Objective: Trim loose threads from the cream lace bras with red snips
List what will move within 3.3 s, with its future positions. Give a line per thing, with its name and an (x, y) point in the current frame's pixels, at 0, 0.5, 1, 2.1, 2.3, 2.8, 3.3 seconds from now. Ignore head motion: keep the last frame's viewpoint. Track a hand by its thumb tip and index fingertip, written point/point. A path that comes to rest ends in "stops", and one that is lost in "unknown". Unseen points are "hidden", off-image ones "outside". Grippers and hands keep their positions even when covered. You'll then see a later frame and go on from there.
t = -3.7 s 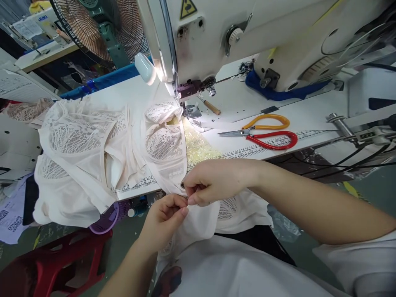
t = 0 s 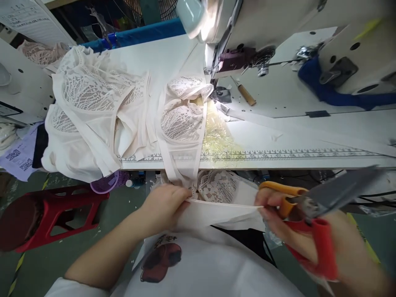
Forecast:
red and orange scissors: (312, 219) (275, 222) (245, 224) (239, 223) (246, 224) (267, 220) (276, 195)
cream lace bra: (217, 214) (219, 214) (213, 209) (194, 216) (197, 217) (228, 218) (236, 227)
left hand: (186, 201)/(191, 201) (186, 210)/(180, 211) (201, 212)/(195, 213) (166, 204)/(169, 209) (176, 203)/(180, 200) (219, 207)/(230, 176) (236, 203)/(245, 173)

